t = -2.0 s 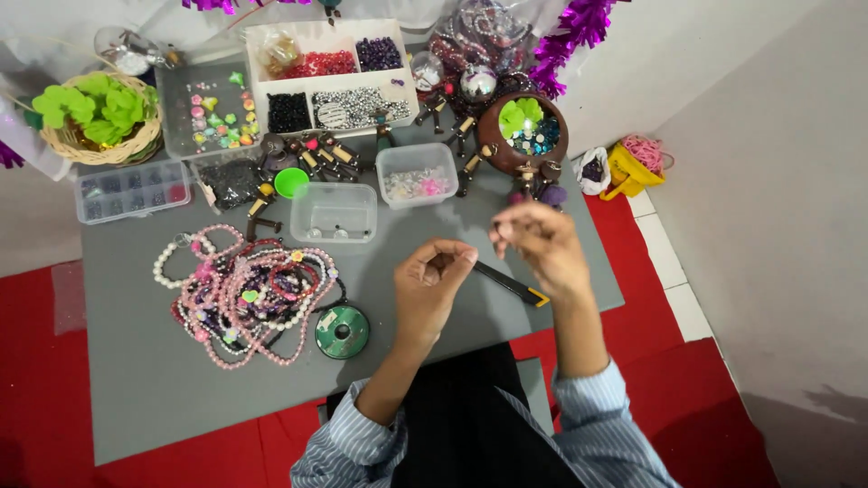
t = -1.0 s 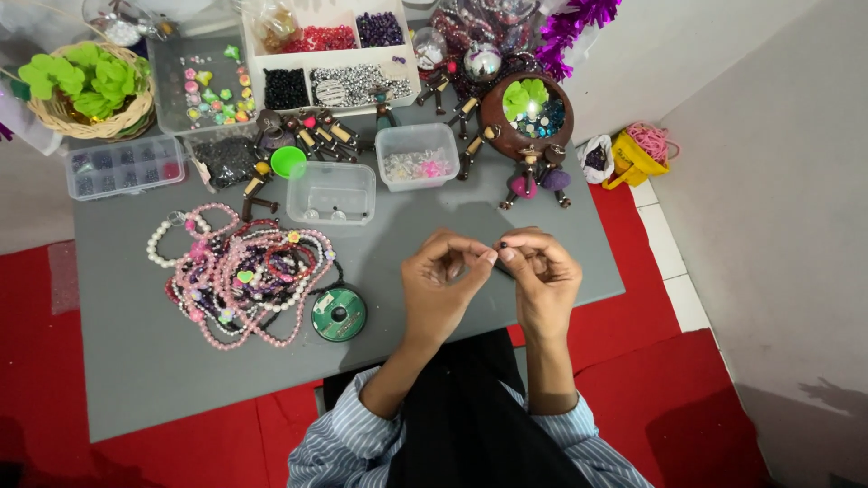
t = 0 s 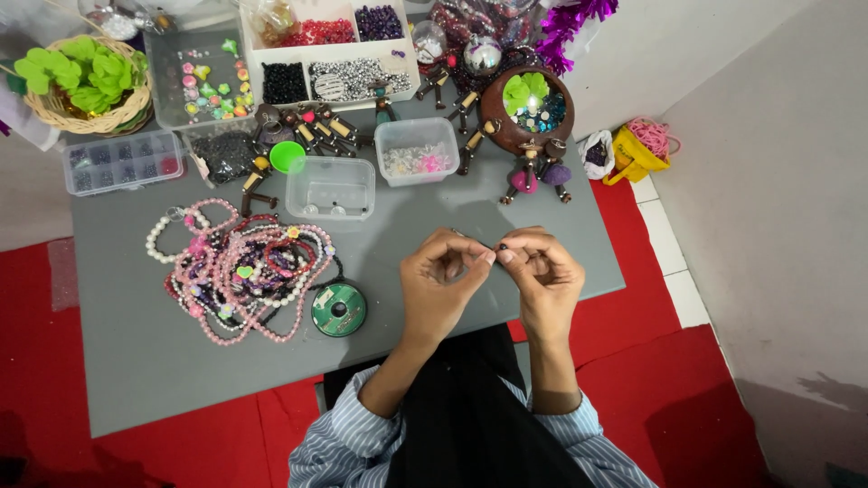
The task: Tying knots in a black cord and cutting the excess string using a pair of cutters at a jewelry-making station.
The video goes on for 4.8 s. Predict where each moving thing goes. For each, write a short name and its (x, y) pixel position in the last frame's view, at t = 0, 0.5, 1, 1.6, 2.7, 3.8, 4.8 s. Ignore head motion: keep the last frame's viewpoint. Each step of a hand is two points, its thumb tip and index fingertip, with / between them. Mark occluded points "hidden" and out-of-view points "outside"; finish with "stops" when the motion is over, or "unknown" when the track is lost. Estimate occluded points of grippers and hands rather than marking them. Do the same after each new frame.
left hand: (494, 256)/(487, 251) (498, 260)/(491, 255) (500, 261)/(492, 257) (491, 251)/(489, 253) (488, 239)/(486, 227) (484, 239)/(483, 240) (480, 244)/(478, 243)
right hand: (499, 250)/(508, 243) (503, 252)/(510, 245) (502, 256)/(509, 249) (494, 254)/(495, 226) (489, 226)/(487, 226) (496, 229)/(502, 217) (484, 242)/(494, 232)

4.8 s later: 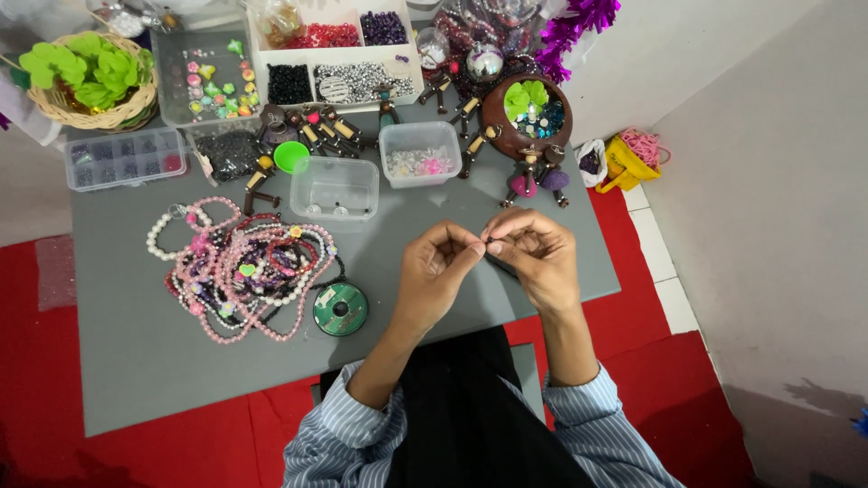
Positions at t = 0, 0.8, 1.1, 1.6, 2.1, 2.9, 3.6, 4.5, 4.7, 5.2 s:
left hand: (482, 246)/(481, 245) (488, 251)/(486, 249) (484, 239)/(479, 225) (470, 220)/(473, 221) (455, 214)/(458, 222) (451, 196)/(456, 204) (446, 229)/(446, 229) (473, 252)/(471, 247) stops
right hand: (486, 244)/(496, 234) (493, 243)/(490, 241) (493, 227)/(489, 226) (464, 209)/(460, 201) (333, 71)/(321, 76) (294, 78)/(289, 82) (454, 170)/(445, 154) (488, 231)/(482, 222) stops

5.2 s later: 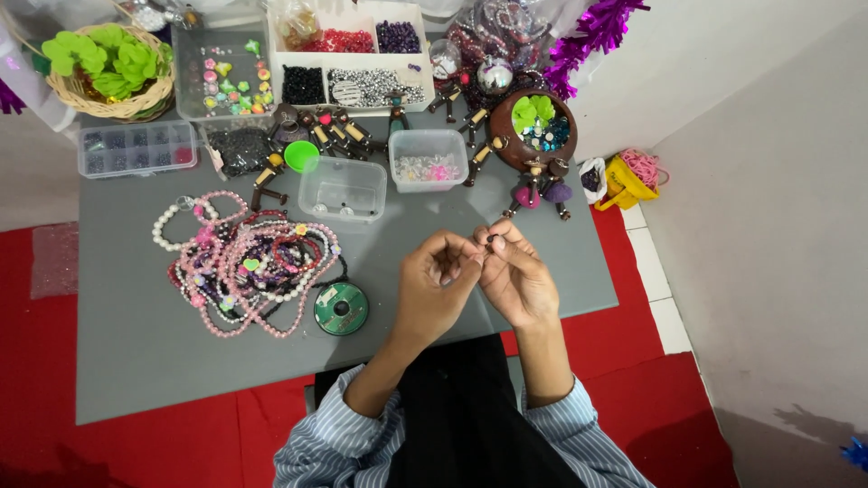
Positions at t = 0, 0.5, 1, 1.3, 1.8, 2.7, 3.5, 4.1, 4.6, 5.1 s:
left hand: (479, 260)/(479, 255) (478, 263)/(479, 256) (478, 264)/(479, 257) (478, 259)/(477, 255) (479, 248)/(478, 246) (485, 246)/(479, 233) (481, 240)/(477, 235) (485, 248)/(479, 244) (489, 255)/(481, 251) (484, 258)/(478, 254)
right hand: (493, 241)/(490, 231) (492, 243)/(489, 234) (489, 243)/(486, 235) (487, 249)/(488, 243) (488, 245)/(489, 234) (488, 231)/(487, 233) (483, 226)/(484, 231) (496, 236)/(495, 224) (489, 239)/(492, 229) (487, 243)/(491, 232)

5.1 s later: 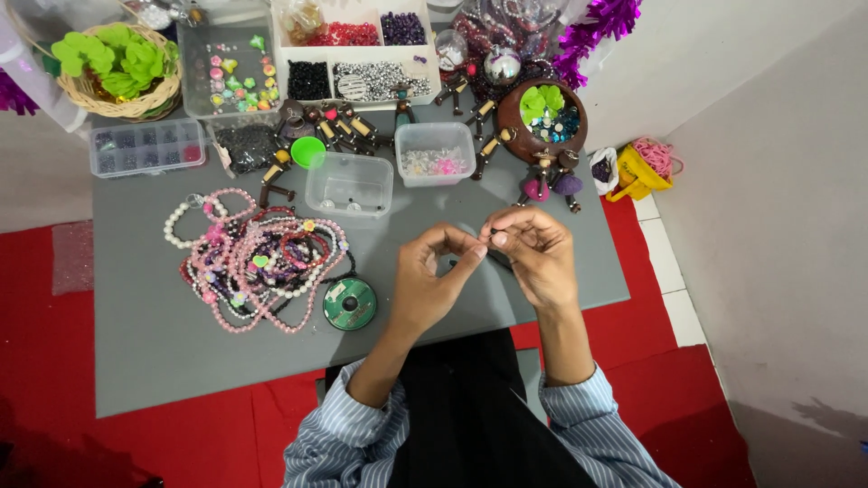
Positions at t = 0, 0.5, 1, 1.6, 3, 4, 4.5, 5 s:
black beaded cord with turquoise bead: (453, 263) (452, 263) (449, 260) hidden (426, 247) (460, 251) (467, 233) (470, 232)
left hand: (489, 250)/(483, 246) (487, 249)/(481, 247) (483, 249)/(479, 248) (488, 250)/(482, 247) (413, 212)/(415, 211) (421, 228)/(424, 228) (396, 220)/(398, 217) (399, 216)/(399, 216)
right hand: (492, 234)/(497, 224) (491, 237)/(495, 226) (484, 250)/(497, 208) (490, 237)/(488, 235) (431, 286)/(435, 286) (483, 251)/(482, 247) (517, 222)/(518, 214) (529, 213)/(525, 217)

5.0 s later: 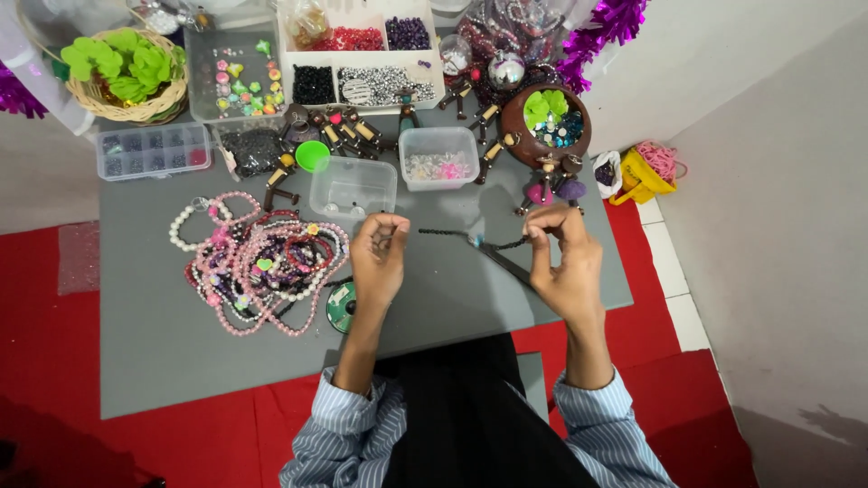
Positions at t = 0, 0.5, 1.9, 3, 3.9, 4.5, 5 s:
black beaded cord with turquoise bead: (475, 240) (456, 229) (462, 254) (468, 274) (477, 268) (479, 265) (482, 260)
left hand: (404, 223)/(404, 223) (431, 227)/(437, 227) (464, 241)/(468, 232) (477, 244)/(479, 233) (477, 243)/(489, 240) (475, 246)/(489, 244) (470, 248)/(484, 251)
right hand: (534, 222)/(531, 226) (503, 222)/(500, 222) (472, 235)/(475, 229) (477, 246)/(477, 247) (483, 244)/(493, 245) (480, 257)/(489, 252) (490, 241)/(486, 239)

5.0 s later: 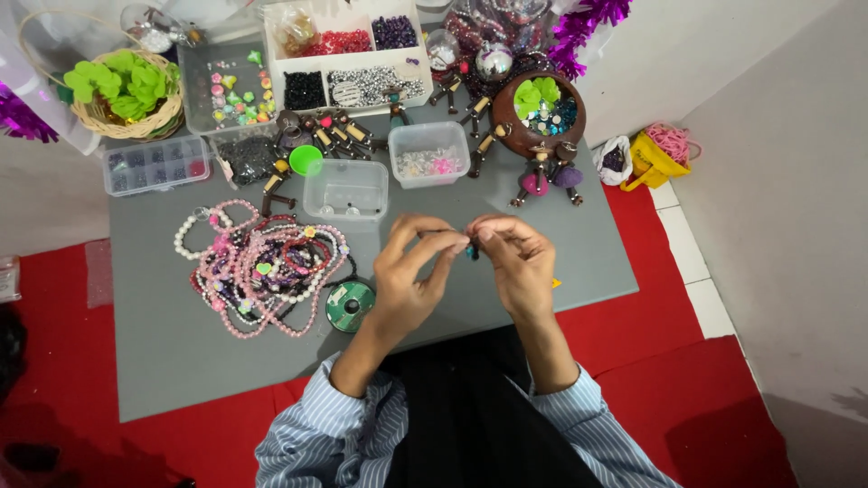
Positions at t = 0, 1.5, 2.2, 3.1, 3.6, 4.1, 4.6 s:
black beaded cord with turquoise bead: (472, 249) (493, 237) (480, 260) (463, 246) (472, 254) stops
left hand: (456, 237)/(469, 239) (487, 224)/(487, 223) (492, 234)/(494, 225) (463, 221)/(465, 222) (476, 244)/(478, 236) (477, 227)/(479, 221) (477, 227)/(480, 221)
right hand: (483, 231)/(478, 228) (511, 246)/(529, 230) (505, 231)/(538, 204) (477, 230)/(497, 217) (482, 233)/(497, 210) (485, 237)/(488, 226) (484, 239)/(481, 236)

